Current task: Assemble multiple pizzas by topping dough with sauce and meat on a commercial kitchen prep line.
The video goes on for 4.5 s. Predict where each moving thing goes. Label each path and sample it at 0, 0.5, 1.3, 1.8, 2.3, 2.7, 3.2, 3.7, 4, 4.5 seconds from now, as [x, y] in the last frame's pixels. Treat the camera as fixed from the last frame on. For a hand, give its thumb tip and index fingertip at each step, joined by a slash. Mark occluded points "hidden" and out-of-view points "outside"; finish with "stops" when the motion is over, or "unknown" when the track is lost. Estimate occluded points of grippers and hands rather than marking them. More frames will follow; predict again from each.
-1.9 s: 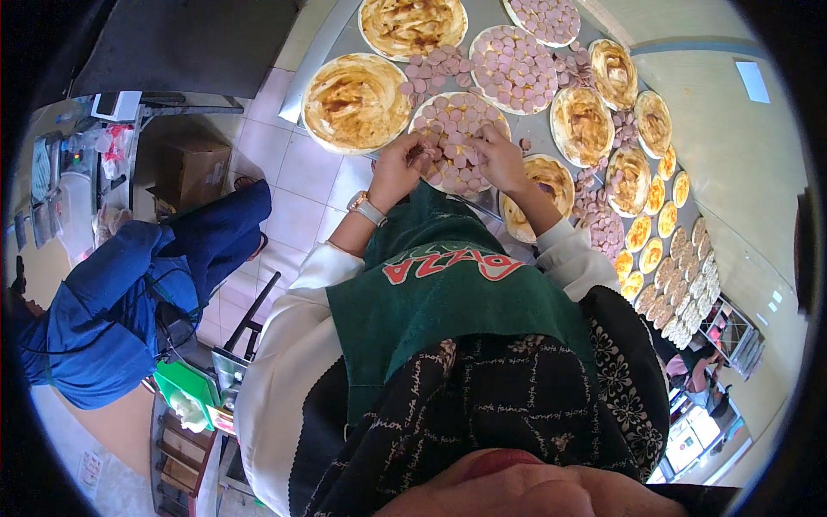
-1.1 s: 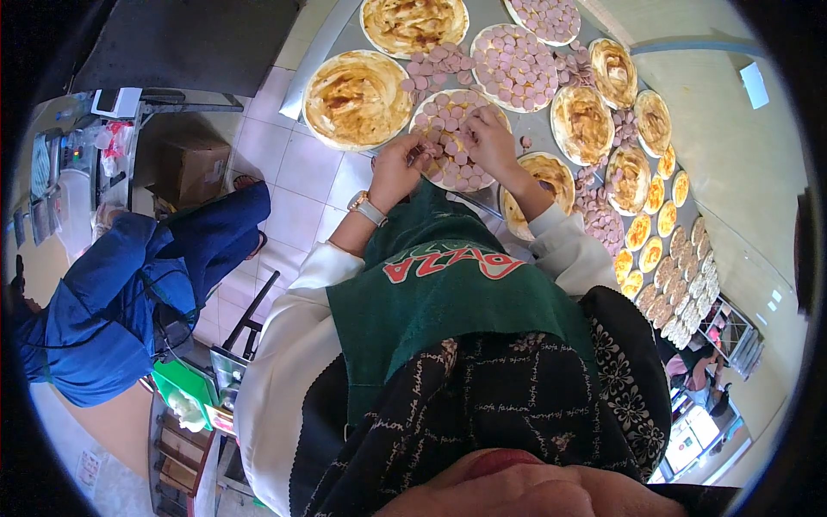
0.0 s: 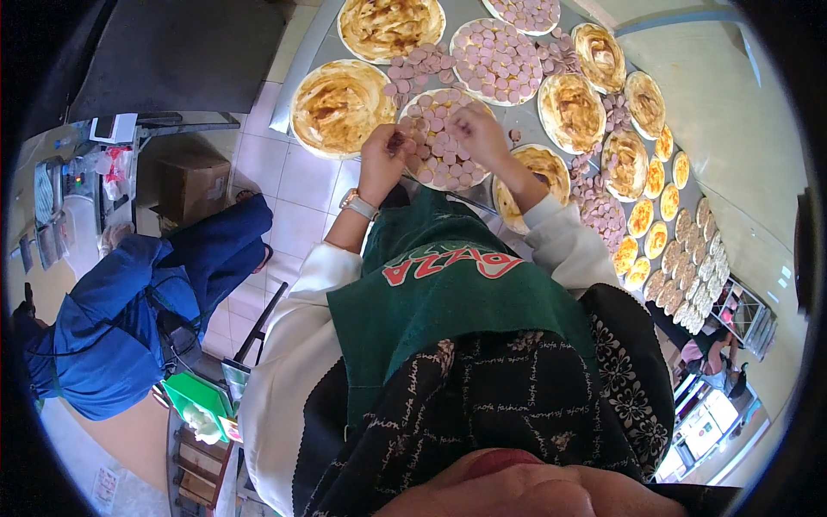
pink sausage slice: [398, 140] [367, 154] [394, 149] [381, 124] [343, 71] hidden hidden hidden hidden hidden
pink sausage slice: hidden hidden hidden hidden hidden [448, 58] [364, 70] [353, 71] [366, 75] [366, 75]
left hand: [406, 148]/[404, 135] [378, 153]/[373, 148] [393, 169]/[400, 144] [372, 141]/[359, 116] [294, 114]/[294, 97] [326, 93]/[332, 72] [336, 95]/[341, 72] [335, 96]/[339, 72] [344, 97]/[349, 72] [352, 97]/[358, 71]
right hand: [455, 129]/[455, 122] [488, 163]/[487, 157] [492, 146]/[482, 135] [382, 123]/[378, 118] [354, 61]/[358, 59] [441, 59]/[450, 54] [357, 73]/[360, 66] [363, 69]/[365, 66] [384, 71]/[389, 67] [419, 71]/[426, 69]

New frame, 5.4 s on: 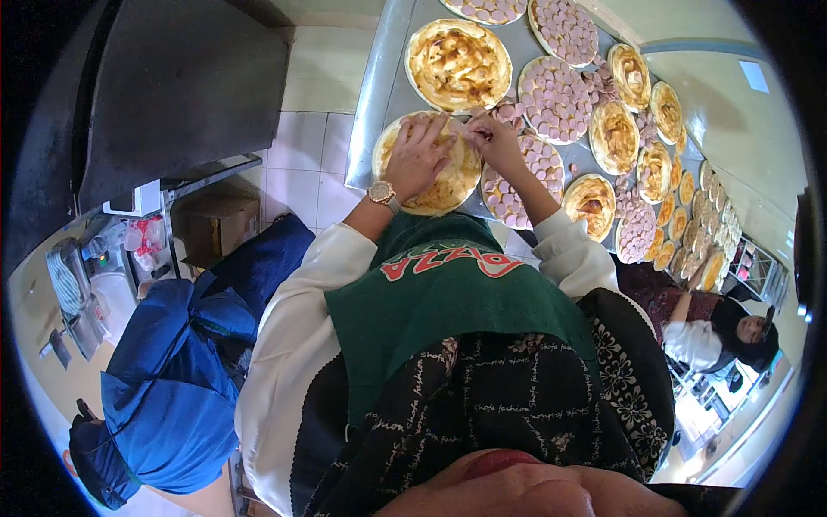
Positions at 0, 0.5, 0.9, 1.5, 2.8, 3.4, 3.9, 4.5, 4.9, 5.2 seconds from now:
left hand: [447, 162]/[458, 139] [442, 162]/[448, 135] [460, 164]/[470, 137] [459, 164]/[465, 141] [461, 181]/[467, 162] [445, 175]/[447, 154] [438, 176]/[436, 154] [412, 176]/[411, 155] [418, 173]/[414, 154] [407, 173]/[403, 154]
right hand: [468, 135]/[469, 130] [504, 112]/[509, 109] [498, 134]/[497, 125] [479, 143]/[472, 131] [494, 159]/[491, 152] [495, 163]/[498, 152] [494, 138]/[498, 133] [479, 189]/[483, 184] [498, 150]/[502, 145] [498, 137]/[497, 130]

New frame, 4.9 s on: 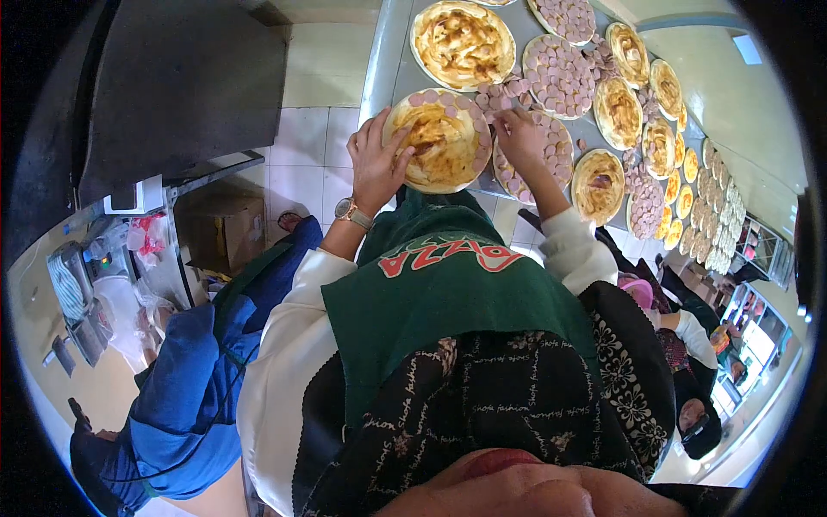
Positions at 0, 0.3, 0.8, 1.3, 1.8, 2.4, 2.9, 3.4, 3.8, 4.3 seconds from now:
small stack of sausage slices: hidden hidden hidden hidden [518, 87] [518, 98] [454, 107] [412, 114] [411, 129] [411, 143]
left hand: [411, 152]/[407, 132] [400, 153]/[395, 133] [401, 149]/[396, 127] [418, 136]/[420, 109] [416, 133]/[416, 108] [409, 143]/[405, 117] [389, 150]/[380, 128] [381, 164]/[369, 143] stops
right hand: [493, 126]/[497, 121] [493, 112]/[492, 105] [416, 108]/[419, 104] [513, 79]/[519, 74] [516, 88]/[518, 84] [515, 101]/[516, 91] [446, 114]/[448, 107] [409, 115]/[409, 111] [410, 127]/[408, 123] [410, 138]/[408, 135]

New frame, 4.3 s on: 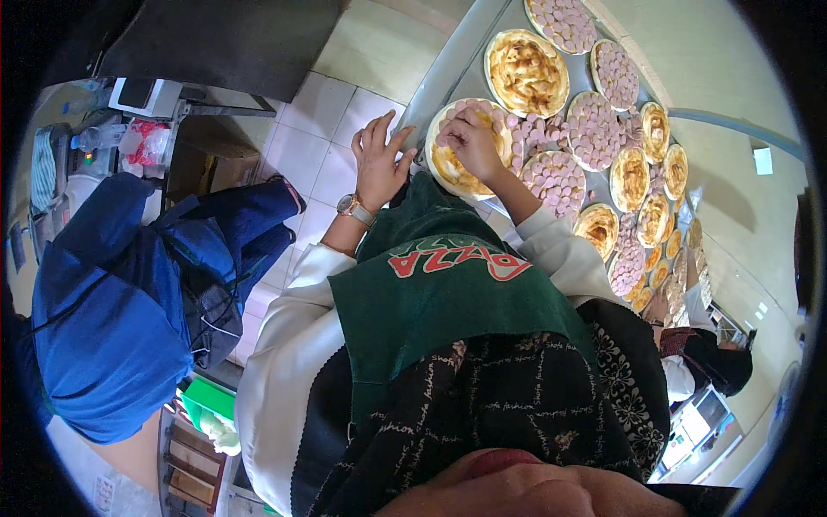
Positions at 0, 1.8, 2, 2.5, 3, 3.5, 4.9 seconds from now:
small stack of sausage slices: hidden hidden [546, 129] [543, 134] [535, 135] [462, 170] [501, 185]
left hand: [415, 152]/[411, 129] [425, 166]/[442, 142] [428, 164]/[443, 141] [433, 171]/[445, 154] [438, 183]/[447, 170] [435, 180]/[445, 162] [460, 205]/[470, 191]
right hand: [445, 135]/[445, 132] [511, 128]/[514, 127] [538, 124]/[545, 123] [537, 132]/[542, 126] [530, 137]/[535, 132] [456, 180]/[457, 174] [497, 186]/[499, 183]

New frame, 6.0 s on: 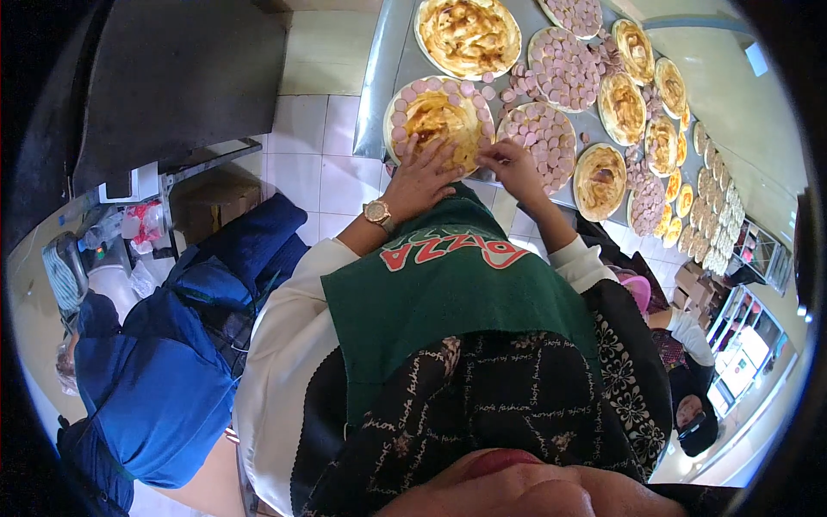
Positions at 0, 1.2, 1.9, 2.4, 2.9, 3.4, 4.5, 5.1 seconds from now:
small stack of sausage slices: hidden [506, 92] [481, 127] [483, 131] [491, 122] [488, 107] [481, 89] [484, 83]
left hand: [453, 193]/[463, 171] [424, 165]/[430, 145] [422, 164]/[430, 147] [427, 168]/[428, 154] [424, 164]/[430, 147] [420, 164]/[425, 147] [416, 160]/[419, 141] [443, 141]/[451, 119]
right hand: [482, 158]/[483, 149] [506, 98]/[502, 87] [474, 130]/[475, 120] [492, 140]/[479, 135] [486, 131]/[482, 122] [477, 111]/[478, 108] [472, 90]/[476, 85] [471, 86]/[474, 79]

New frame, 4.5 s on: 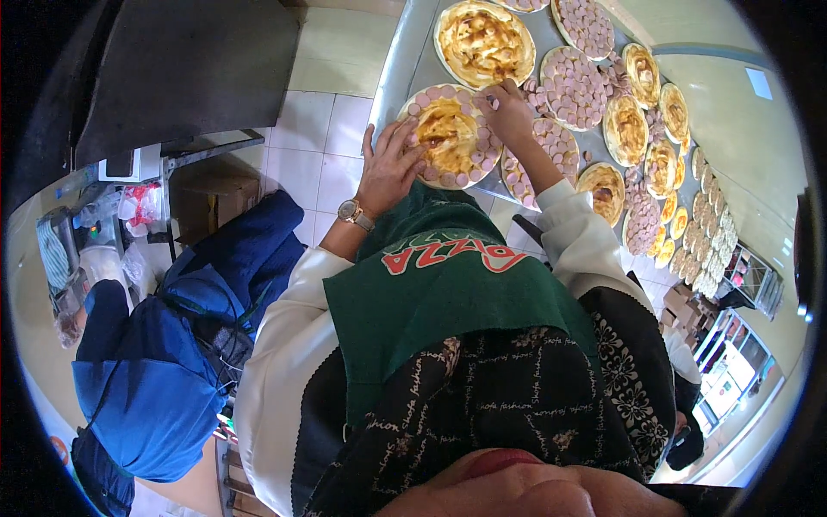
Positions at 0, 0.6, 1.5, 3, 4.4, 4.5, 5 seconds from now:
small stack of sausage slices: hidden hidden hidden [540, 85] [449, 106] [455, 103] [457, 108]
left hand: [421, 165]/[426, 147] [450, 149]/[459, 128] [455, 134]/[461, 108] unknown
right hand: [481, 101]/[485, 97] [479, 97]/[483, 91] [472, 108]/[475, 100] [529, 83]/[534, 78] [443, 110]/[444, 103] [449, 108]/[448, 100] [453, 111]/[450, 103]

